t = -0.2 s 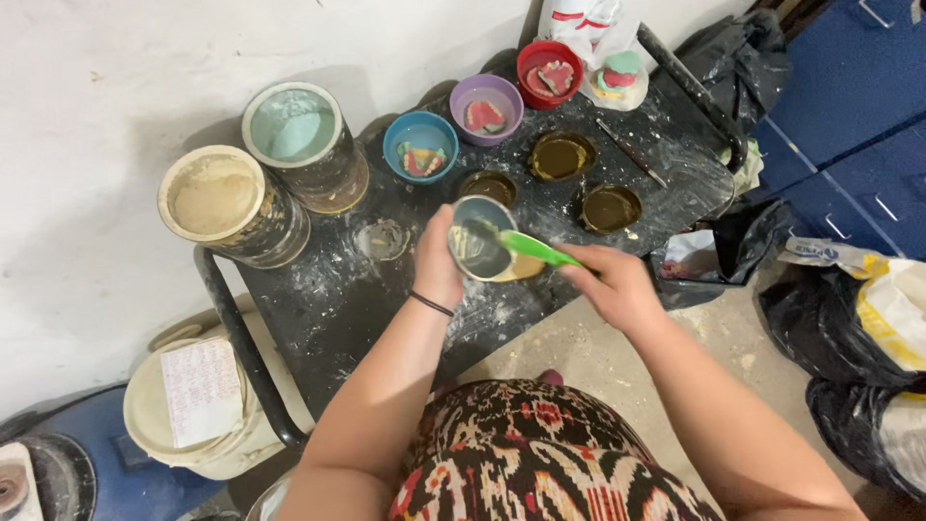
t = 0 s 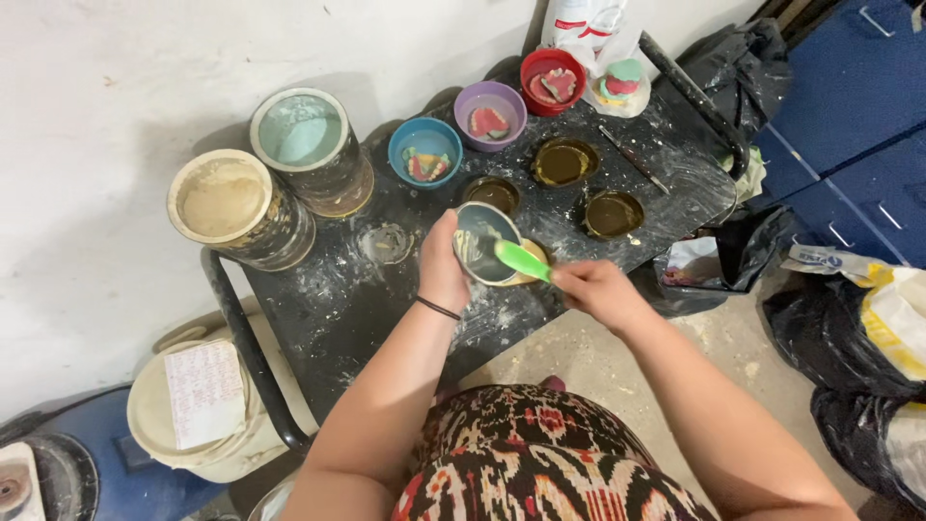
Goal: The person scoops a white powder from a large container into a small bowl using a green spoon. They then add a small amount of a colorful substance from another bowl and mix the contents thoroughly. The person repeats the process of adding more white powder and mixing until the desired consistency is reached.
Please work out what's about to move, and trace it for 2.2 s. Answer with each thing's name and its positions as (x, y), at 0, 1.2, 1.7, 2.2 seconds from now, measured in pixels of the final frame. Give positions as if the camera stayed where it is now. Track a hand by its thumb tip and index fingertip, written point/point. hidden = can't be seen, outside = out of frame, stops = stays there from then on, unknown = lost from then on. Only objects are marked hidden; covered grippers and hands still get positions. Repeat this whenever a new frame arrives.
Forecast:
gray-blue mixing bowl: (486, 243) (423, 243) (424, 256) (404, 241)
green plastic spatula: (532, 265) (542, 245) (496, 267) (437, 209)
left hand: (458, 213)/(474, 213) (389, 220)/(401, 211) (383, 232)/(404, 226) (382, 250)/(380, 244)
right hand: (558, 280)/(548, 278) (566, 266)/(561, 249) (536, 281)/(513, 267) (454, 249)/(449, 245)

